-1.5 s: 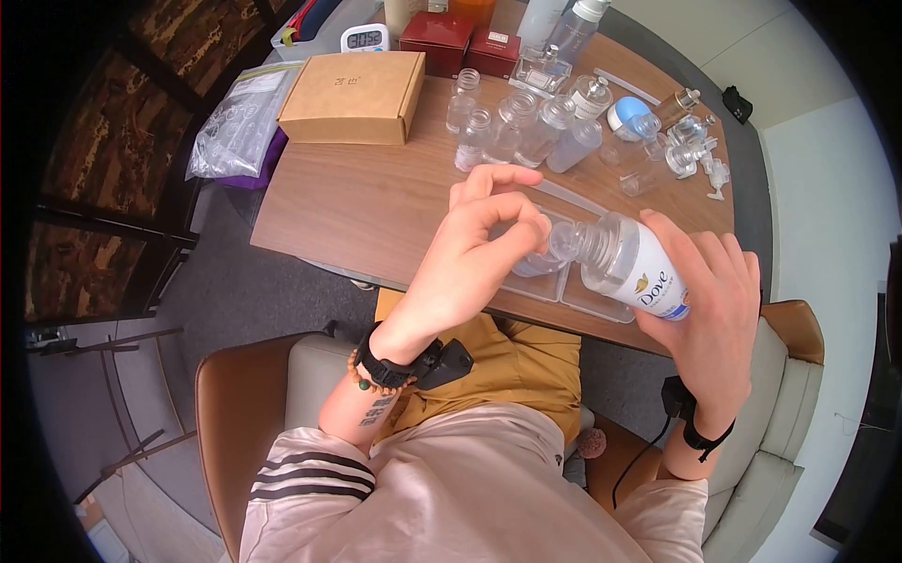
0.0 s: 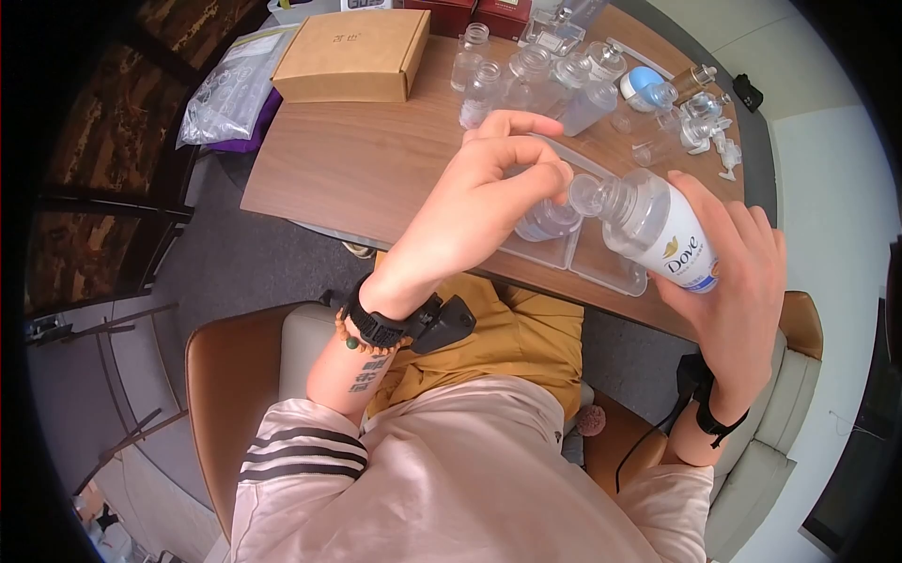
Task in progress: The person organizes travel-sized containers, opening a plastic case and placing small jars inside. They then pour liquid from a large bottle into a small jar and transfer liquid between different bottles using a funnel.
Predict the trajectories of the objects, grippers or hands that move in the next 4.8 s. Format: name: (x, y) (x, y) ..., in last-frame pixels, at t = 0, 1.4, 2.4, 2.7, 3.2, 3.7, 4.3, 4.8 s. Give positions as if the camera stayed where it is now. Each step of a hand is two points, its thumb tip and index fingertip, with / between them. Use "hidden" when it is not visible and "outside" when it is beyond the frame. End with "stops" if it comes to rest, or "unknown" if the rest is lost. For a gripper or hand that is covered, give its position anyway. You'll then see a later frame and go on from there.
large Dove bottle: (660, 231) (658, 228) (655, 231) (697, 227) (744, 190) (741, 175) stops
small clear funnel: (585, 196) (584, 196) (585, 193) (582, 197) (565, 206) stops
left hand: (558, 181)/(562, 200) (557, 183)/(560, 200) (564, 178)/(560, 199) (564, 183)/(557, 205) (544, 179)/(544, 202) (549, 191)/(541, 213) (538, 188)/(535, 212) (544, 203)/(533, 210)
right hand: (676, 276)/(677, 187) (677, 279)/(678, 185) (654, 273)/(674, 189) (658, 264)/(707, 189) (741, 185)/(764, 167) (750, 186)/(790, 188) (631, 249)/(649, 239) (641, 241)/(653, 236)

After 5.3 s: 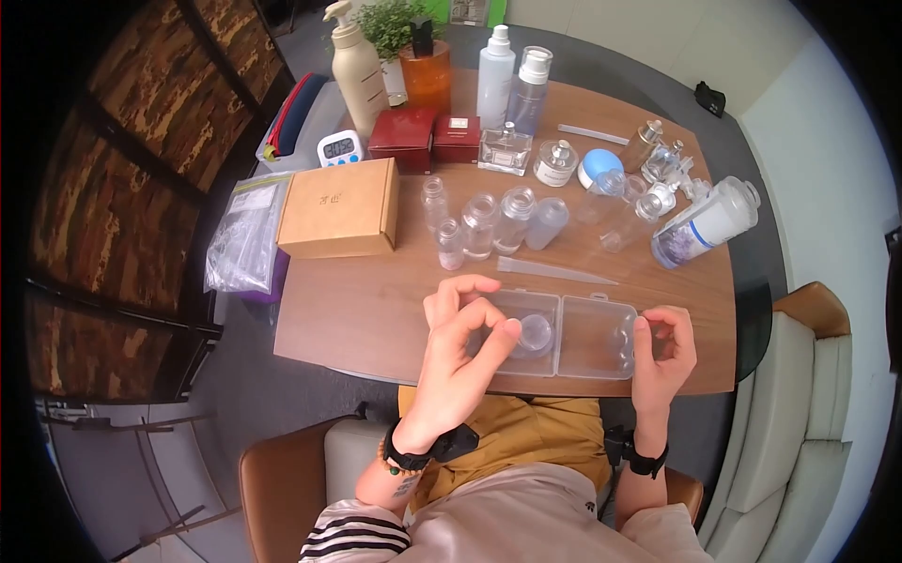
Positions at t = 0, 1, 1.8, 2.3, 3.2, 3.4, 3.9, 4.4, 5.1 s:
small clear bottle with blue label: (530, 339) (530, 339) (530, 339) (530, 339) (530, 339) (530, 339) (528, 333) (590, 325) (603, 341)
small clear funnel: (534, 332) (534, 332) (534, 332) (534, 332) (534, 332) (534, 332) (534, 332) (601, 325) (615, 342)
slim clear open bottle: (600, 198) (597, 195) (621, 230) (505, 413) (493, 433) (472, 393) (471, 316) (498, 318) (512, 322)
left hand: (517, 330)/(504, 339) (433, 315)/(434, 318) (455, 322)/(441, 316) (467, 490)/(451, 441) (505, 442)/(494, 390) (490, 411)/(465, 361) (475, 336)/(453, 296) (501, 339)/(485, 298) (518, 346)/(511, 299)
right hand: (640, 322)/(647, 317) (610, 202)/(600, 167) (638, 252)/(638, 195) (527, 430)/(505, 399) (517, 442)/(527, 398) (531, 427)/(550, 368) (521, 360)/(536, 305) (574, 349)/(597, 297) (586, 363)/(612, 314)

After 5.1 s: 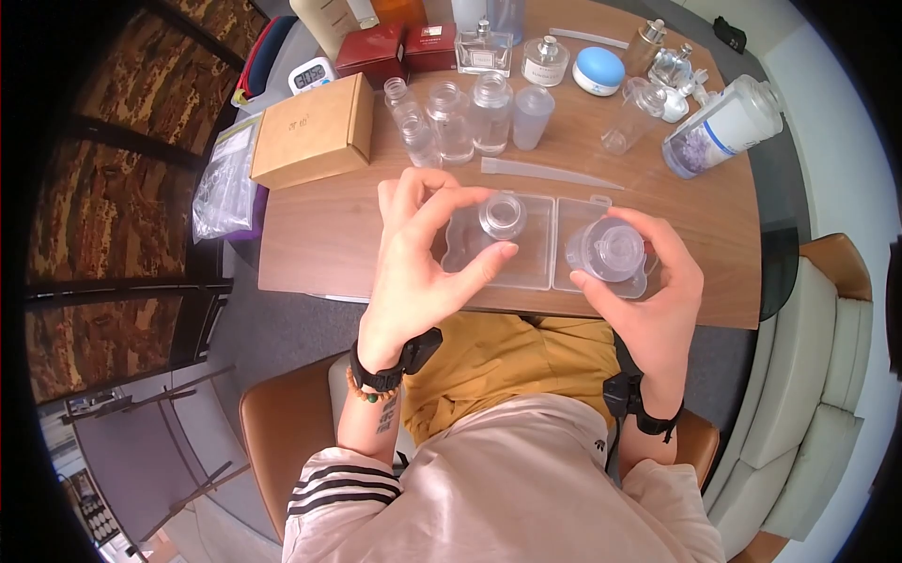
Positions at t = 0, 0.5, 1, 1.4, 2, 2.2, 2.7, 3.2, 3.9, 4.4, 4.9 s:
small clear bottle with blue label: (605, 249) (595, 268) (613, 275) (614, 274) (602, 265) (611, 261) (605, 249) (597, 233) (572, 208) stops
small clear funnel: (617, 248) (606, 267) (617, 271) (613, 269) (618, 262) (619, 264) (493, 194) (500, 195) stops
left hand: (501, 253)/(489, 197) (567, 318)/(561, 299) (585, 262)/(576, 269) (584, 263)/(576, 275) (578, 261)/(583, 275) (564, 265)/(575, 270) (435, 194)/(460, 209) (453, 193)/(467, 210) (463, 197)/(479, 214) stops
right hand: (585, 275)/(614, 215) (579, 287)/(609, 235) (587, 284)/(609, 232) (591, 284)/(611, 231) (590, 282)/(617, 228) (593, 282)/(618, 227) (591, 272)/(616, 217) (580, 265)/(605, 198) (579, 250)/(581, 176) (580, 244)/(577, 171) (578, 239)/(566, 167)

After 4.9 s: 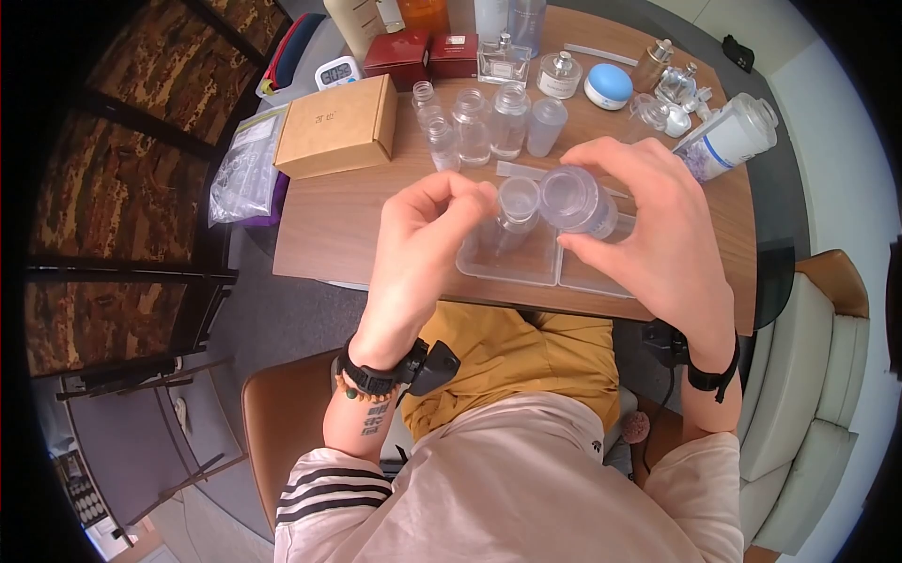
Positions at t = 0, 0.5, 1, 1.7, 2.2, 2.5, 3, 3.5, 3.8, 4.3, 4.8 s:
right hand: (585, 235)/(577, 169) (588, 224)/(579, 162) (593, 219)/(577, 160) (591, 214)/(579, 159) (596, 215)/(579, 159) (596, 213)/(581, 161) (602, 214)/(584, 157) stops

